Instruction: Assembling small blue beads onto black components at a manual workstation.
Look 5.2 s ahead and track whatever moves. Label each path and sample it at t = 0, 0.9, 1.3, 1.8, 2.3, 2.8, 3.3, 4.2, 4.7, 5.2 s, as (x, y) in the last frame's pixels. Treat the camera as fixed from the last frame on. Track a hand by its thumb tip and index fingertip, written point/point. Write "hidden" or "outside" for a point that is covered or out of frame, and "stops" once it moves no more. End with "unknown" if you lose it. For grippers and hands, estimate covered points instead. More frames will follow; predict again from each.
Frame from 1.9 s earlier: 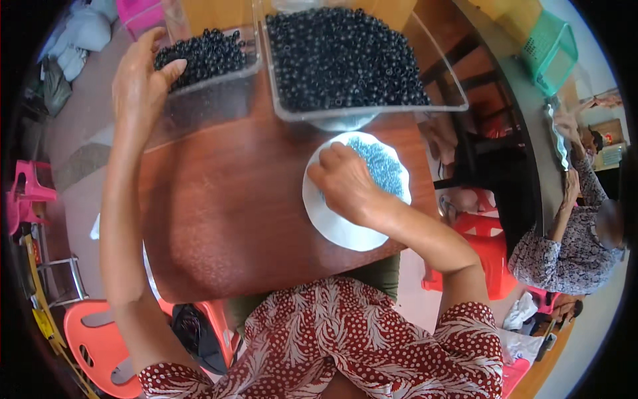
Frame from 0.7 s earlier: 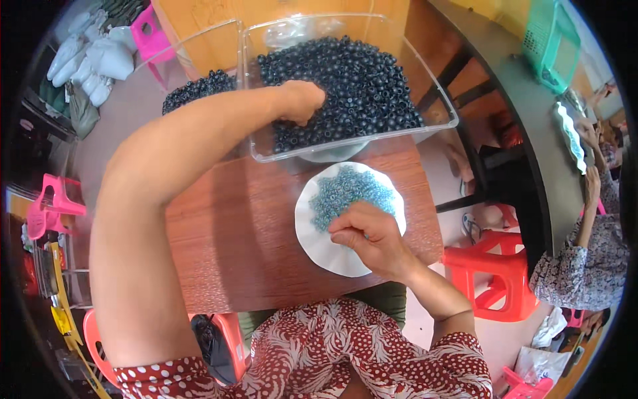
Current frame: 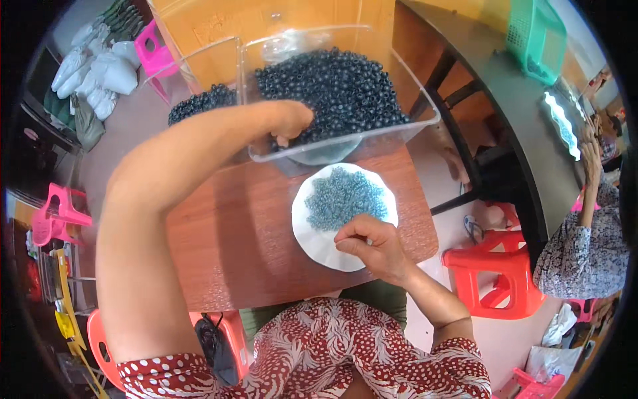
black bead-shaped component: hidden (276, 193) (305, 224) (319, 215) (320, 216) (317, 217) (318, 217) (319, 205) (333, 215) (331, 220)
left hand: (282, 142)/(287, 134) (269, 198)/(278, 176) (295, 226)/(306, 209) (308, 216)/(321, 203) (313, 216)/(323, 208) (316, 224)/(317, 210) (316, 224)/(316, 210) (308, 207)/(319, 201) (323, 218)/(333, 210) (324, 228)/(337, 219)
right hand: (341, 245)/(341, 242) (341, 233)/(342, 225) (329, 241)/(325, 232) (330, 227)/(328, 220) (333, 224)/(332, 217) (331, 226)/(330, 217) (328, 227)/(326, 215) (332, 235)/(330, 230) (333, 227)/(338, 221) (334, 230)/(343, 221)

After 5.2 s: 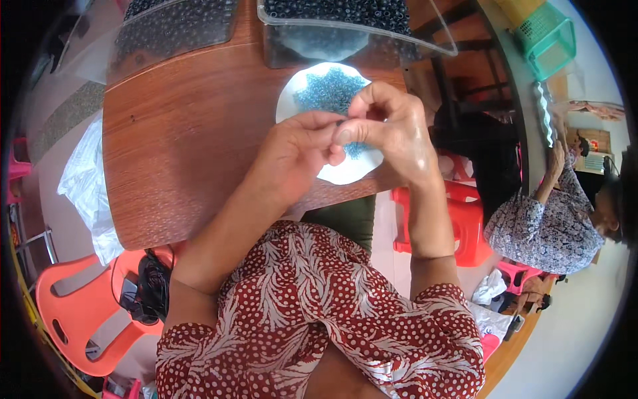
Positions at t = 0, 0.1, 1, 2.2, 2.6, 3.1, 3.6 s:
black bead-shaped component: (337, 117) (338, 118) (334, 105) (337, 136) (339, 139) (338, 143) (341, 150)
left hand: (328, 126)/(343, 118) (323, 118)/(339, 112) (315, 109)/(335, 98) (330, 139)/(337, 129) (329, 142)/(336, 132) (330, 144)/(335, 136) (337, 151)/(341, 146)
right hand: (343, 128)/(355, 120) (346, 122)/(354, 115) (337, 144)/(338, 131) (348, 144)/(349, 131) (350, 148)/(350, 136) (348, 149)/(344, 129) (349, 151)/(333, 139)

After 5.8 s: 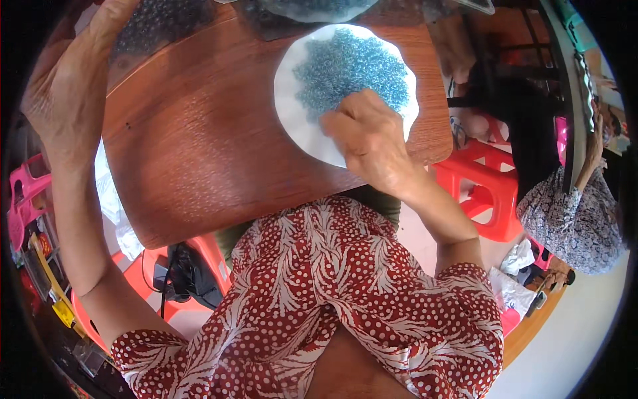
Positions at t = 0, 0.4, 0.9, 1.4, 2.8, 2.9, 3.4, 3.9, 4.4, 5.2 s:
black bead-shaped component: hidden hidden hidden hidden outside outside (336, 74) (340, 114) (345, 128) (334, 155)
small blue bead: hidden hidden hidden hidden hidden hidden hidden (377, 131) (357, 136) hidden
left hand: outside (131, 27)/outside outside outside outside outside (316, 64)/(342, 49) (329, 113)/(351, 102) (333, 130)/(348, 119) (330, 163)/(337, 149)
right hand: (349, 129)/(336, 124) (363, 131)/(356, 122) (343, 134)/(333, 123) (343, 143)/(334, 127) (359, 125)/(355, 115) (359, 125)/(354, 115) (388, 125)/(380, 111) (394, 137)/(393, 117) (366, 145)/(373, 133) (337, 166)/(352, 149)

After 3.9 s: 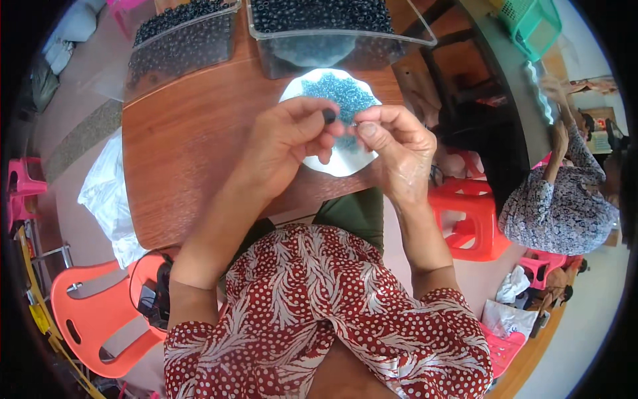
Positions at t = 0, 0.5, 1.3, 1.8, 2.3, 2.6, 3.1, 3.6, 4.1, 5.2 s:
black bead-shaped component: (328, 116) (331, 128) (323, 154) (302, 131) (285, 127) (280, 127) (277, 125) (276, 124) (277, 122) (329, 139)
small blue bead: (353, 124) (340, 130) hidden hidden hidden hidden hidden hidden hidden hidden
left hand: (321, 113)/(335, 109) (323, 129)/(333, 124) (320, 158)/(325, 152) (297, 129)/(306, 128) (283, 123)/(291, 126) (279, 123)/(285, 124) (276, 122)/(282, 123) (269, 122)/(280, 124) (270, 121)/(282, 121) (320, 139)/(329, 131)
right hand: (365, 126)/(363, 114) (346, 136)/(351, 126) (326, 160)/(337, 147) (369, 23)/(368, 15) (309, 25)/(299, 26) (323, 27)/(315, 27) (331, 34)/(321, 33) (346, 36)/(337, 33) (336, 31)/(332, 29) (346, 156)/(353, 138)

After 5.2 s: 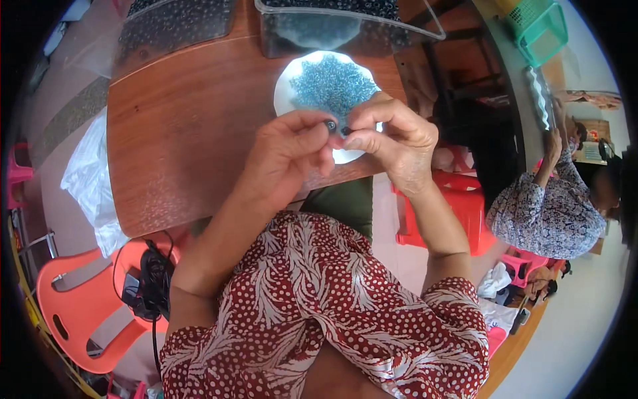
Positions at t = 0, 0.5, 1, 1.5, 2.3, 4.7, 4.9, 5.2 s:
black bead-shaped component: (330, 126) (331, 131) (336, 137) (337, 143) (337, 157) hidden hidden hidden
small black insert: (346, 131) (344, 134) (345, 139) (345, 145) hidden hidden hidden hidden
left hand: (321, 126)/(330, 117) (322, 133)/(331, 124) (331, 142)/(337, 129) (330, 144)/(335, 135) (332, 155)/(336, 152) unknown
right hand: (348, 144)/(356, 126) (349, 144)/(351, 132) (351, 144)/(353, 133) (348, 146)/(348, 132) (340, 161)/(332, 149) (348, 139)/(342, 131) (343, 137)/(335, 128) (336, 153)/(339, 147)

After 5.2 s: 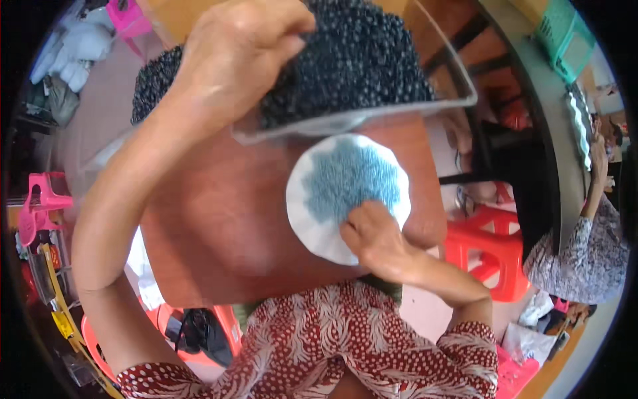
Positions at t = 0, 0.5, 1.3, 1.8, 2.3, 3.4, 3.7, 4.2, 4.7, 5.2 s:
black bead-shaped component: hidden hidden hidden (320, 42) (293, 204) (336, 255) (343, 246) (347, 244) (343, 237) (343, 248)
left hand: (294, 39)/(306, 22) (332, 74)/(332, 71) (311, 95)/(311, 94) (323, 42)/(325, 47) (283, 215)/(296, 177) (327, 265)/(337, 240) (333, 252)/(343, 233) (338, 246)/(345, 233) (333, 240)/(343, 226) (335, 251)/(341, 235)
right hand: (356, 245)/(358, 239) (364, 245)/(353, 228) (364, 227)/(359, 214) (365, 224)/(364, 218) (370, 226)/(369, 222) (353, 265)/(354, 261) (356, 253)/(357, 251) (356, 250)/(357, 243) (358, 258)/(360, 250) (353, 254)/(357, 247)

